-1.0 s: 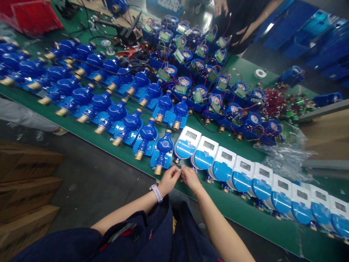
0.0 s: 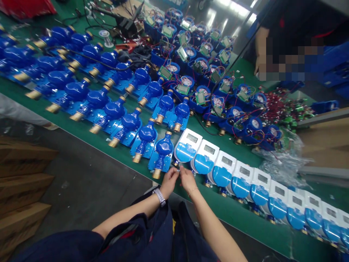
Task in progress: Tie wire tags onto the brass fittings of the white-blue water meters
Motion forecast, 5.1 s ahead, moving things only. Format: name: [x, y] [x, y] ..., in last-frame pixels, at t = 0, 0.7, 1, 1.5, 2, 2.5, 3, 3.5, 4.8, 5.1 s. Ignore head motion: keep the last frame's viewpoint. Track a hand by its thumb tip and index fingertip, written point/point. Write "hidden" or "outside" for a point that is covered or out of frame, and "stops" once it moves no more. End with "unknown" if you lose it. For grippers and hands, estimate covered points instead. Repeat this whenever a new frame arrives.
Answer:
left hand: [180, 172]/[178, 176] [179, 168]/[179, 172] [179, 169]/[180, 169] [178, 166]/[180, 169] [179, 167]/[179, 169] [179, 164]/[181, 168] [178, 165]/[178, 166] [177, 167]/[179, 168] [195, 159]/[191, 138] [199, 164]/[195, 146]
right hand: [181, 165]/[178, 174] [181, 165]/[178, 171] [179, 168]/[178, 167] [180, 167]/[178, 167] [179, 166]/[177, 165] [180, 166]/[178, 163] [178, 164]/[178, 164] [178, 161]/[178, 165] [229, 175]/[224, 170] [227, 183]/[220, 177]

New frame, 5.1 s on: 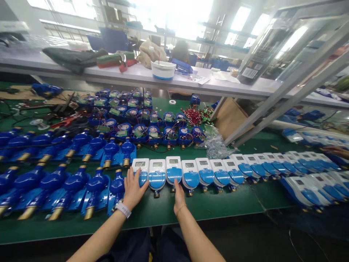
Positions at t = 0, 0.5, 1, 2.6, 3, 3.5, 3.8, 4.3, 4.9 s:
white-blue water meter: [140, 172] [139, 174] [139, 174] [139, 174] [139, 174] [140, 173] [143, 173] [182, 188] [224, 195]
white-blue water meter: [157, 175] [157, 175] [157, 175] [157, 175] [157, 175] [157, 174] [159, 176] [198, 192] [235, 197]
white-blue water meter: [173, 170] [174, 171] [174, 171] [174, 171] [174, 171] [174, 171] [177, 176] [218, 192] [259, 199]
white-blue water meter: [190, 174] [191, 173] [192, 170] [192, 170] [192, 170] [190, 171] [194, 180] [239, 197] [282, 200]
white-blue water meter: [204, 171] [204, 171] [204, 171] [199, 152] stops
white-blue water meter: [220, 173] [220, 173] [220, 173] [214, 153] stops
white-blue water meter: [233, 171] hidden hidden [225, 153] [223, 148] stops
left hand: [148, 181]/[142, 169] [191, 185]/[187, 182] [198, 189]/[191, 192] [204, 155]/[196, 157] [208, 166]/[199, 162] [150, 164]/[145, 164] [152, 167]/[148, 164] [190, 182]/[183, 172] [233, 190]/[216, 181]

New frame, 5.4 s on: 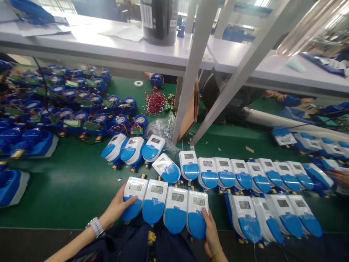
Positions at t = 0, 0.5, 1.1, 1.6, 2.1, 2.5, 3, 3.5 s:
white-blue water meter: [133, 199] [138, 186] [139, 183] [139, 176] [137, 178] stops
white-blue water meter: [155, 202] [156, 200] [157, 197] [157, 186] [153, 186] stops
white-blue water meter: [176, 210] [176, 208] [175, 206] [171, 200] [163, 198] stops
white-blue water meter: [197, 214] [197, 204] [197, 200] [195, 194] stops
white-blue water meter: [115, 148] [115, 148] [115, 148] [115, 148] [115, 147] [116, 147] [121, 148] [122, 147]
white-blue water meter: [166, 168] [166, 168] [166, 168] [166, 168] [167, 158] [169, 155] stops
left hand: [137, 194]/[133, 180] [140, 181]/[135, 168] [149, 221]/[158, 196] [149, 204]/[152, 181] [106, 148]/[114, 149] [109, 150]/[111, 148] [119, 153]/[112, 148] [120, 153]/[111, 149]
right hand: [204, 208]/[204, 201] [204, 198]/[203, 193] [180, 225]/[190, 203] [177, 193]/[185, 177] [162, 162]/[166, 148] [164, 151]/[176, 144] [164, 149]/[172, 142] [165, 152]/[168, 145]

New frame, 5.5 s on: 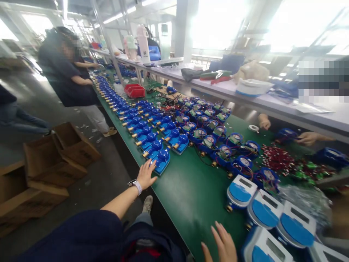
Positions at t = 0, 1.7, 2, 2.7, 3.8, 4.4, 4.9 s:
white-blue water meter: [160, 159] [185, 183] [190, 184] [196, 184] [199, 188] stops
white-blue water meter: [153, 148] [171, 169] [175, 171] [178, 176] [182, 180] stops
white-blue water meter: [179, 142] [179, 142] [179, 142] [179, 144] [173, 166] stops
white-blue water meter: [171, 136] [171, 136] [171, 136] [171, 136] [172, 136] [161, 155] [162, 159]
left hand: [158, 176]/[157, 162] [179, 158]/[179, 157] [179, 170]/[179, 159] [175, 146]/[181, 144] [168, 144]/[173, 137] [172, 140]/[173, 141] [174, 141]/[174, 145]

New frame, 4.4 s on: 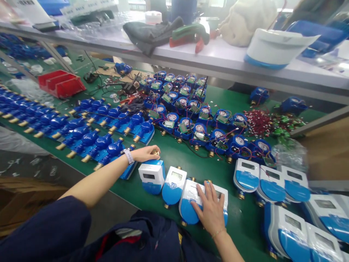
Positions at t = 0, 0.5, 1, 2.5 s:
white-blue water meter: [174, 186] [174, 186] [174, 185] [198, 189]
white-blue water meter: [152, 176] [155, 176] [151, 177] [178, 187]
left hand: [159, 158]/[160, 154] [161, 152]/[162, 153] [152, 161]/[153, 159] [113, 173]/[109, 160]
right hand: [194, 201]/[197, 185] [219, 198]/[229, 189] [219, 201]/[224, 197] [170, 190]/[172, 176]

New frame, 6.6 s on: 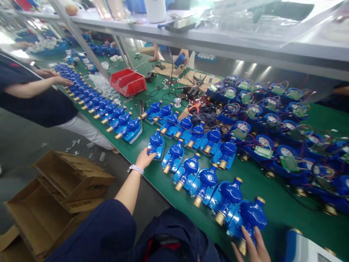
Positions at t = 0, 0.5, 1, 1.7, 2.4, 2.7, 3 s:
white-blue water meter: [250, 218] [249, 220] [276, 242] [289, 248] [288, 240] stops
white-blue water meter: [228, 198] [232, 200] [242, 200] [256, 215] [257, 218] stops
white-blue water meter: [206, 183] [208, 182] [208, 182] [208, 182] [208, 184] [205, 181] [213, 218]
white-blue water meter: [188, 170] [189, 170] [189, 170] [189, 170] [190, 171] [190, 168] [188, 198]
left hand: [155, 153]/[151, 149] [198, 198]/[206, 185] [230, 220]/[241, 212] [267, 209]/[254, 189] [188, 200]/[195, 182] [182, 187]/[190, 185] [198, 185]/[201, 176]

